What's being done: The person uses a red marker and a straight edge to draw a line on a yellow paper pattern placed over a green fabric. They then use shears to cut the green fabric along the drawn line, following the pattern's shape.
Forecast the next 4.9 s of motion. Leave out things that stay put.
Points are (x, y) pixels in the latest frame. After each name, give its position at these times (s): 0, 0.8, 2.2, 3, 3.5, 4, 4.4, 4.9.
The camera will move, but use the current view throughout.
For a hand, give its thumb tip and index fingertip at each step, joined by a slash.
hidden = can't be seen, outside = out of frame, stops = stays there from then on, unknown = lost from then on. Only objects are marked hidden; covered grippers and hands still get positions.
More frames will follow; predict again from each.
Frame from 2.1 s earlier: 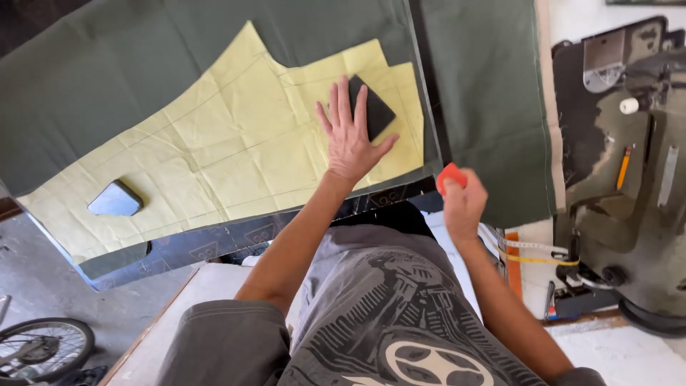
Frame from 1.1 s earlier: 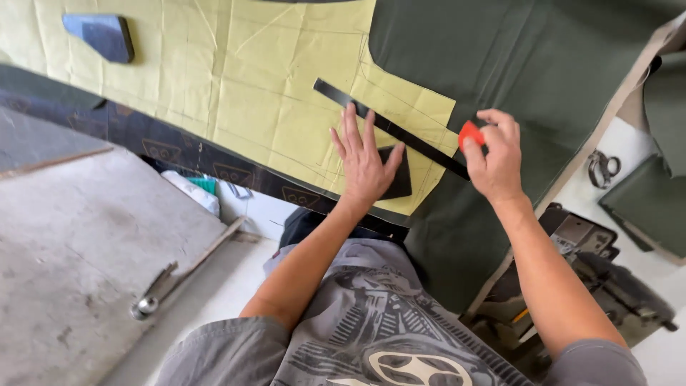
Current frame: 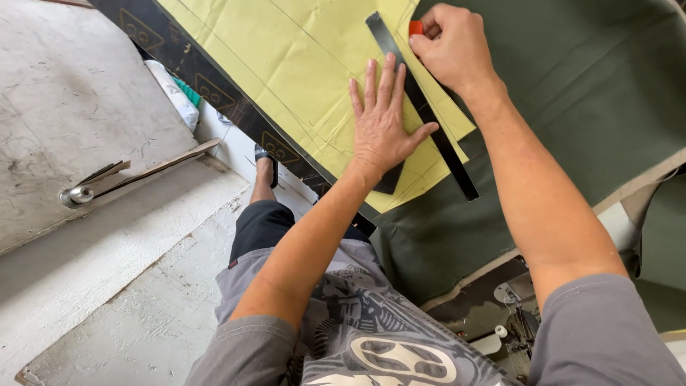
red tailor's chalk marker: (416, 29) (470, 127) (429, 54) (424, 33) (429, 25) (432, 20) (437, 9) outside
dark metal ruler: (422, 107) (427, 104) (384, 27) (396, 9) outside outside outside outside
left hand: (441, 124)/(402, 65) (446, 122)/(404, 63) (420, 84)/(383, 18) (402, 74)/outside (395, 65)/outside (389, 58)/outside (383, 55)/outside (379, 51)/outside
right hand: (413, 37)/(419, 39) (465, 135)/(477, 142) (423, 58)/(423, 56) (413, 36)/(417, 35) (416, 25)/(420, 25) (420, 12)/(423, 18) (430, 1)/(429, 7) outside

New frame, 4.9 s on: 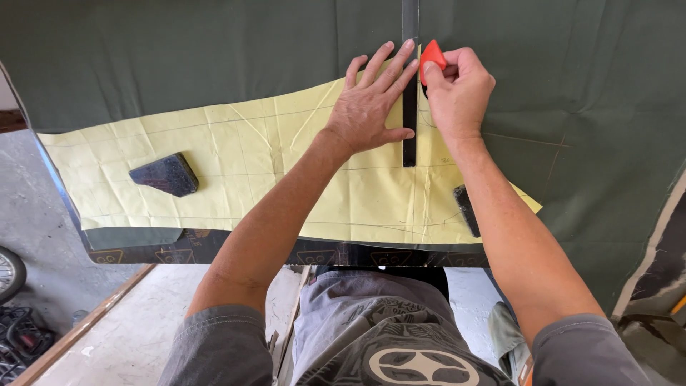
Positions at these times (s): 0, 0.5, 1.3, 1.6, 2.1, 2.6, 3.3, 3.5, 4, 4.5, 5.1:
red tailor's chalk marker: (432, 59) outside (533, 334) (582, 350) (658, 253) (661, 255) stops
dark metal ruler: (409, 70) (406, 49) (566, 18) (630, 280) outside outside outside stops
left hand: (413, 138)/(417, 60) (403, 119)/(425, 84) (519, 44)/(506, 40) (630, 321)/(624, 317) (475, 265)/(477, 247) (171, 185)/(154, 171) (80, 185)/(49, 173) (88, 198)/(62, 192) (384, 211)/(388, 198) (530, 240)/(538, 193) (530, 239)/(551, 197)
right hand: (433, 64)/(435, 68) (560, 12)/(563, 25) (552, 356)/(556, 350) outside/(621, 380) (666, 273)/(685, 272) (539, 204)/(551, 168) (545, 193)/(567, 160) (550, 195)/(577, 163) (666, 253)/(670, 240) outside outside

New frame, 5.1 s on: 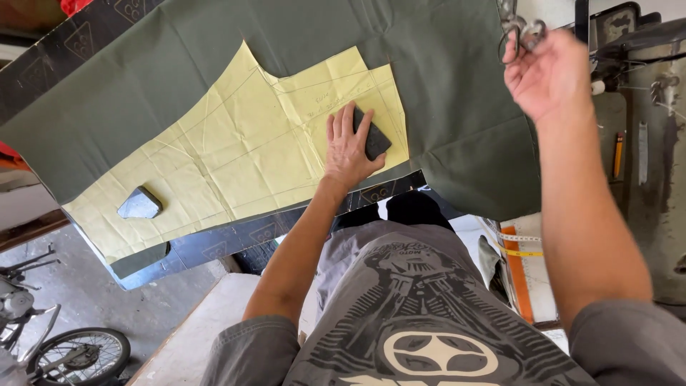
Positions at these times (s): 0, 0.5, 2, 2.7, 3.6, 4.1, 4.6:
tailor's shears: (517, 27) (409, 227) (407, 188) (405, 173) (400, 157) (399, 151) (409, 144)
left hand: (385, 153)/(372, 111) (381, 156)/(381, 116) (395, 123)/(392, 93) (389, 115)/(392, 85) (407, 128)/(392, 84) (408, 126)/(391, 83) (387, 110)/(389, 84)
right hand: (537, 35)/(526, 37) (405, 252)/(408, 237) (390, 211)/(400, 212) (388, 199)/(400, 205) (384, 180)/(395, 186) (382, 179)/(397, 186) (398, 171)/(404, 177)

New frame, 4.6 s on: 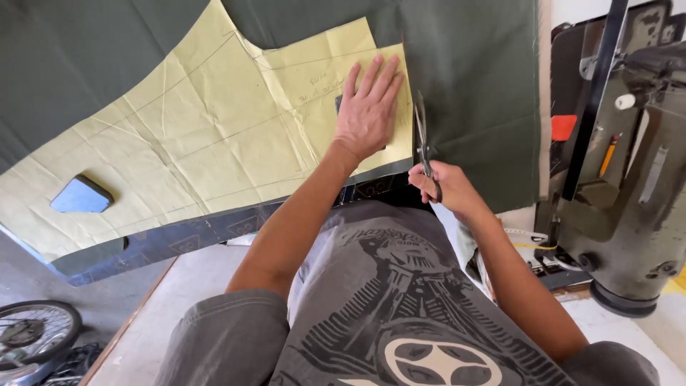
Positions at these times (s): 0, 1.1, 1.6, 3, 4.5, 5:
tailor's shears: (424, 150) (415, 124) (414, 93) (417, 92) (478, 101) (479, 91)
left hand: (399, 105)/(403, 73) (388, 99)/(400, 68) (397, 97)/(406, 61) (399, 91)/(421, 57) (399, 121)/(402, 115) (434, 95)/(396, 98)
right hand: (407, 176)/(410, 181) (392, 145)/(411, 153) (389, 131)/(410, 136) (390, 123)/(413, 135) (499, 131)/(514, 117) (501, 127)/(521, 104)

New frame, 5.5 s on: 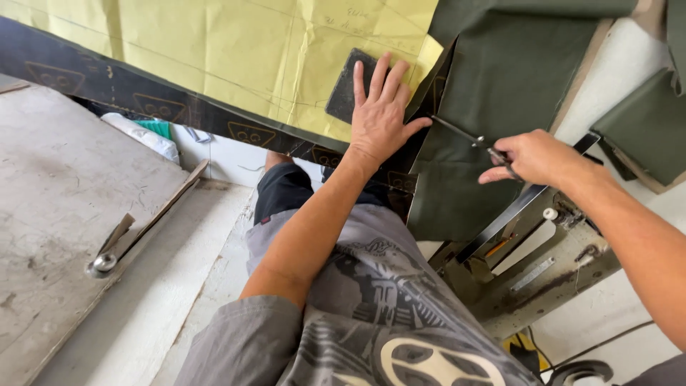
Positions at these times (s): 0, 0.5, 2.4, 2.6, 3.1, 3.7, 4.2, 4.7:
tailor's shears: (479, 142) (454, 106) (440, 9) (449, 38) (458, 32) (413, 145) (452, 58) (453, 55)
yellow paper pattern: (214, 43) (214, 43) (214, 43) (214, 43) (214, 43) (214, 43) outside outside
left hand: (437, 118)/(404, 90) (420, 109)/(422, 75) outside outside outside (400, 19)/outside (409, 67)/(404, 46) (411, 59)/(410, 43)
right hand: (481, 181)/(515, 165) (435, 133)/(439, 144) (405, 46)/(446, 35) (408, 52)/(457, 44) (413, 48)/(460, 43) (385, 165)/(396, 165) (417, 85)/(426, 90) (420, 76)/(429, 88)

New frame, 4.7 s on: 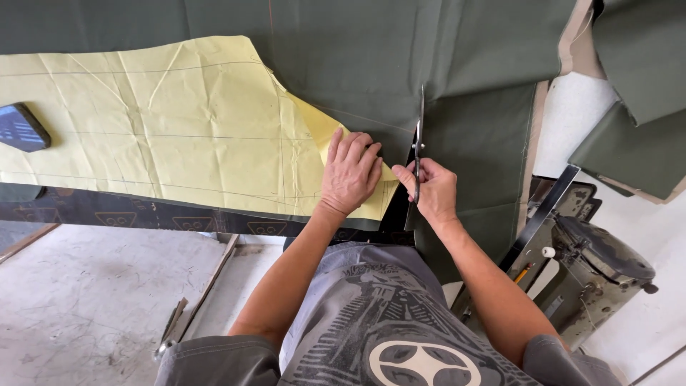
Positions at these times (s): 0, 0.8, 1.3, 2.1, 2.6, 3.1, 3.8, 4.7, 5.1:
tailor's shears: (418, 145) (447, 120) (448, 118) (424, 115) (402, 114) (381, 111) (360, 105) (317, 104) (292, 102)
yellow paper pattern: (171, 123) (192, 145) (206, 159) (204, 155) (213, 150) (172, 141) (147, 137) (131, 130) (116, 119)
left hand: (382, 157)/(379, 145) (385, 163)/(372, 148) (385, 163)/(370, 146) (355, 125)/(341, 125) (279, 114)/(272, 110) (275, 84)/(273, 40) (261, 66)/(263, 19) (249, 49)/outside (248, 50)/(244, 0)
right hand: (394, 168)/(405, 173) (463, 157)/(465, 135) (460, 156)/(479, 134) (440, 154)/(450, 132) (412, 155)/(436, 138) (387, 149)/(420, 123) (368, 142)/(395, 113) (322, 144)/(339, 140) (283, 140)/(301, 145)

